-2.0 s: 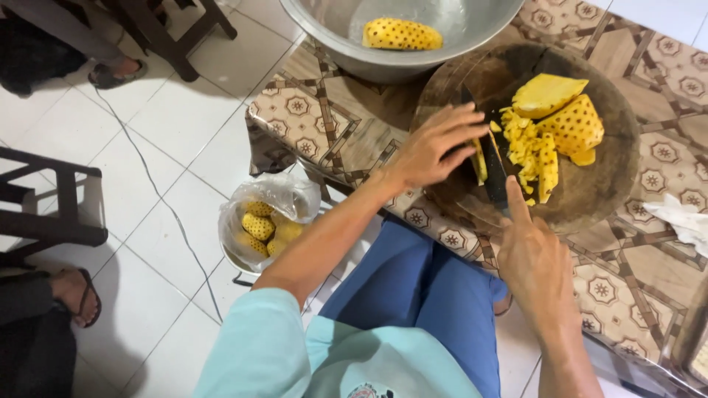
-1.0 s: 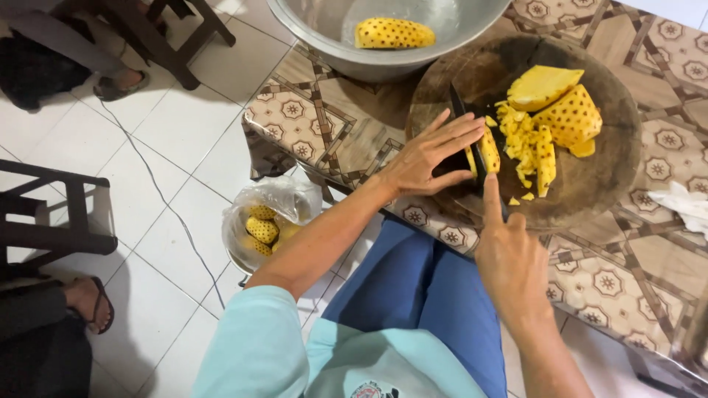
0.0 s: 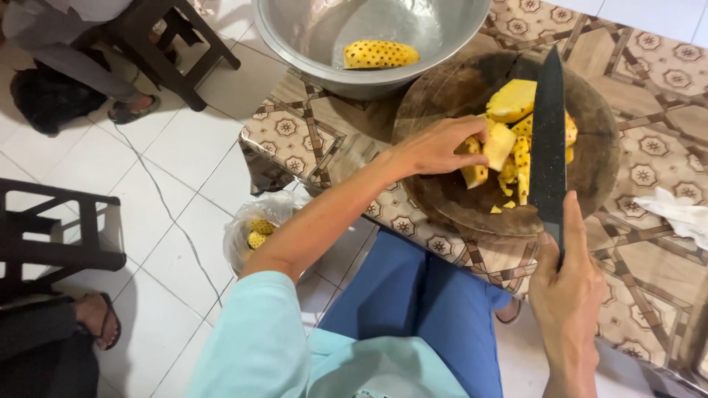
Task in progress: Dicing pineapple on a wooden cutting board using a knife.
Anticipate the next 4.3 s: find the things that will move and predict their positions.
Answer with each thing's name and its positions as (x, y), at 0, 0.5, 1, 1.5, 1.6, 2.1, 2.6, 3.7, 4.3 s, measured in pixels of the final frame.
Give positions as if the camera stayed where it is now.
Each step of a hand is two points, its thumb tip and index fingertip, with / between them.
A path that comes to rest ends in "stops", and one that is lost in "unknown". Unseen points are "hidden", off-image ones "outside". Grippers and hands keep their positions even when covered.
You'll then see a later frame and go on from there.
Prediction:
large black-bladed knife: (549, 155) (504, 156) (471, 161) (475, 152) (477, 150) (494, 146) (477, 153) (472, 156) (470, 169)
small spotted pineapple wedge: (473, 161) (459, 167) (458, 171) stops
left hand: (489, 163)/(479, 150) (443, 172)/(459, 147) (457, 206)/(457, 149) (445, 145)/(465, 116) (446, 145)/(471, 116) (495, 155)/(491, 147) (455, 112)/(466, 99) (459, 129)/(470, 106) (460, 141)/(470, 125)
right hand: (551, 243)/(576, 194) (512, 235)/(528, 197) (487, 230)/(495, 189) (489, 233)/(500, 193) (489, 232)/(502, 192) (501, 228)/(520, 188) (494, 238)/(505, 193) (489, 234)/(500, 188) (480, 233)/(492, 190)

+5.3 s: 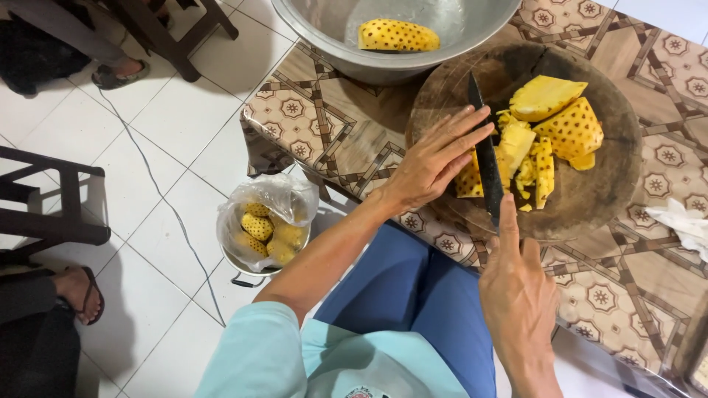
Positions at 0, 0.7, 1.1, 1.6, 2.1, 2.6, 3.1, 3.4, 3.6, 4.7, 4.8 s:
large black-bladed knife: (488, 158) (485, 175) (484, 170) (485, 172) (495, 174) (501, 158) (516, 153) (488, 161) stops
left hand: (472, 154)/(488, 126) (538, 128)/(559, 77) (572, 106)/(593, 44) (540, 90)/(569, 48) (473, 204)/(483, 136) (487, 185)/(479, 128) (516, 136)/(528, 104) (471, 138)/(492, 110) (468, 138)/(488, 111) (469, 138)/(482, 112) (500, 112)/(508, 75)
right hand: (495, 242)/(512, 198) (496, 250)/(508, 198) (493, 264)/(501, 197) (496, 252)/(502, 198) (498, 234)/(507, 196) (514, 232)/(524, 190) (524, 234)/(539, 186) (496, 244)/(512, 198) (493, 243)/(510, 198) (504, 248)/(514, 185) (505, 251)/(507, 188)

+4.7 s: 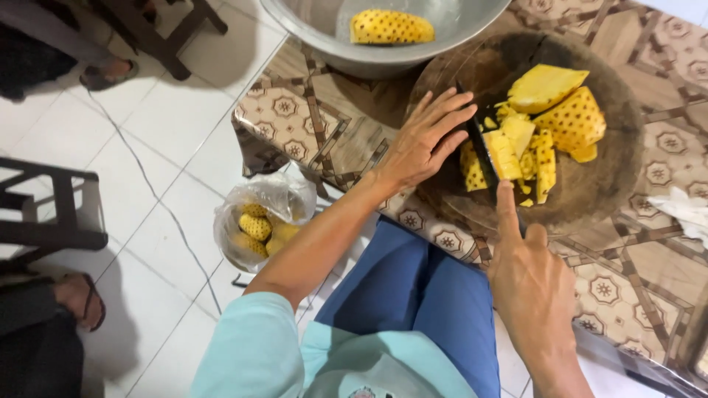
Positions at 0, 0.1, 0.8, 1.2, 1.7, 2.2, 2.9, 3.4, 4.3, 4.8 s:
large black-bladed knife: (482, 157) (482, 160) (480, 166) (487, 170) (489, 154) (479, 157) (523, 155) (491, 164) (482, 158) (473, 164)
small spotted pineapple wedge: (473, 168) (473, 168) (473, 168) (473, 168) (473, 168) (473, 168) (477, 181) (452, 157) (466, 167) (464, 172)
left hand: (464, 135)/(477, 109) (495, 108)/(502, 71) (534, 112)/(542, 52) (539, 98)/(540, 34) (446, 158)/(449, 115) (450, 154)/(462, 124) (471, 192)/(479, 167) (433, 170)/(438, 166) (473, 195)/(464, 138) (472, 196)/(452, 149)
right hand: (503, 247)/(511, 183) (505, 250)/(505, 187) (502, 250)/(502, 192) (499, 235)/(510, 190) (500, 236)/(514, 195) (486, 238)/(503, 196) (527, 241)/(548, 194) (500, 243)/(516, 201) (496, 238)/(506, 195) (503, 251)/(501, 197)

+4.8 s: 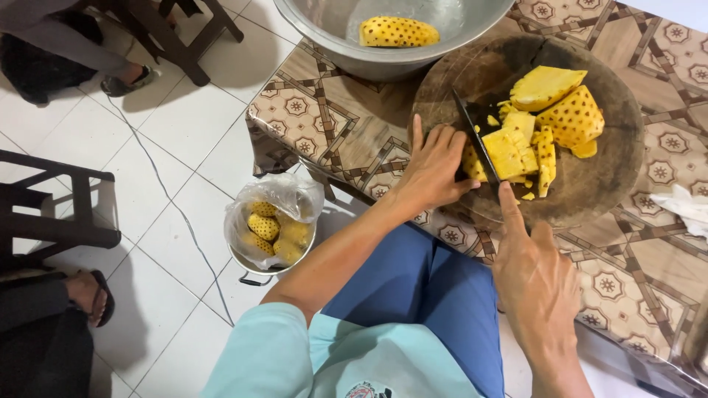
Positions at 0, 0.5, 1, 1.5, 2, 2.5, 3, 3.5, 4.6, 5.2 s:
large black-bladed knife: (482, 153) (481, 152) (488, 152) (508, 152) (514, 160) (496, 164) (499, 161) (499, 157) (490, 135) (485, 153)
left hand: (481, 187)/(462, 142) (479, 184)/(465, 135) (496, 183)/(468, 141) (494, 182)/(463, 136) (467, 160)/(466, 144) (481, 158)/(474, 143) (486, 155)/(479, 143) (483, 155)/(476, 144) (482, 147)/(472, 138) (556, 109)/(551, 42)
right hand: (512, 237)/(509, 185) (515, 239)/(508, 174) (520, 229)/(518, 173) (528, 230)/(539, 181) (537, 241)/(542, 193) (514, 243)/(524, 198) (509, 254)/(521, 195) (501, 240)/(519, 192) (502, 213)/(515, 165) (490, 213)/(503, 171)

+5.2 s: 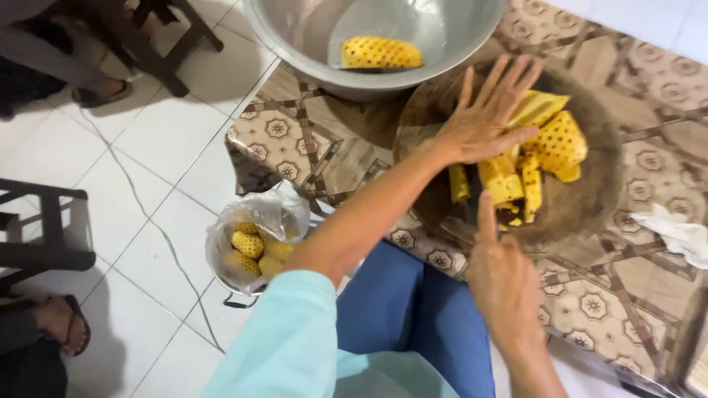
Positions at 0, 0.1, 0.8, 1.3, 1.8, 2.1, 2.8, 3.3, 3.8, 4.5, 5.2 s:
large black-bladed knife: (472, 177) (475, 174) (475, 163) (475, 173) (483, 165) (481, 173) (481, 171) (466, 156) (471, 165) (520, 162) (595, 172)
small spotted pineapple wedge: (458, 181) (458, 181) (465, 178) (463, 182) (467, 182) (467, 182) (465, 169) (459, 165) (458, 172) (477, 181) hidden
left hand: (542, 131)/(535, 65) (548, 118)/(546, 51) (475, 184)/(469, 171) (473, 185)/(465, 171) (468, 178)/(462, 173) (473, 180)/(464, 176) (470, 174)/(460, 182) (464, 174)/(459, 179) (464, 179)/(460, 160) (499, 205)/(478, 149) (541, 225)/(544, 171)
right hand: (478, 238)/(490, 196) (487, 250)/(486, 192) (483, 233)/(492, 188) (490, 250)/(498, 201) (497, 241)/(503, 195) (490, 250)/(504, 200) (488, 249)/(504, 198) (470, 230)/(480, 189) (475, 240)/(485, 192) (531, 229)/(545, 176) (581, 253)/(619, 209)

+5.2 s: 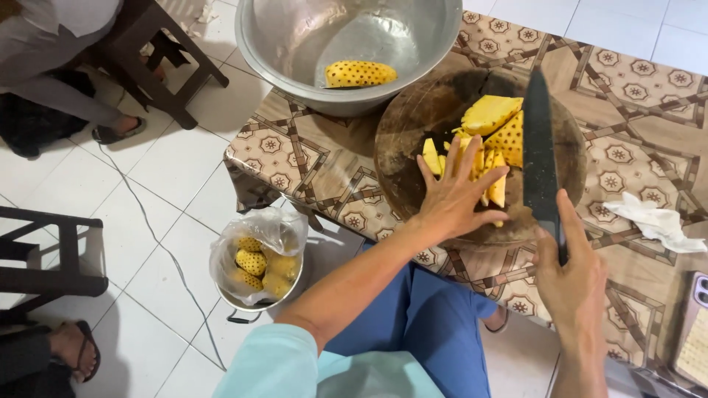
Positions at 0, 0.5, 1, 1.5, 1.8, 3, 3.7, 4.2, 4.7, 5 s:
large black-bladed knife: (540, 160) (550, 168) (592, 167) (624, 185) (625, 190) (452, 173) (457, 154) (444, 157) (561, 164) (580, 175)
pile of cut pineapple slices: (473, 166) (456, 141) (443, 129) (443, 129) (443, 129) (471, 139) (478, 148) stops
large rounded spotted pineapple chunk: (509, 140) (509, 140) (509, 140) (526, 154) (534, 151) (428, 135) (432, 155) (430, 161) (458, 113) (453, 103)
large flat-faced pineapple chunk: (490, 114) (490, 114) (490, 114) (490, 114) (490, 114) (511, 123) (519, 126) stops
left hand: (510, 218)/(507, 168) (465, 184)/(474, 151) (493, 157)/(551, 132) (497, 150)/(551, 144) (505, 156)/(572, 142) (438, 168)/(424, 120) (441, 178)/(430, 137) (421, 162)/(417, 123) (456, 138)/(455, 81) (514, 152)/(539, 89)
right hand: (537, 235)/(566, 191) (546, 237)/(572, 197) (572, 236)/(611, 200) (604, 253)/(638, 217) (606, 263)/(642, 224) (445, 213)/(453, 177) (474, 215)/(483, 174) (462, 222)/(466, 179) (555, 242)/(584, 199) (574, 246)/(601, 208)

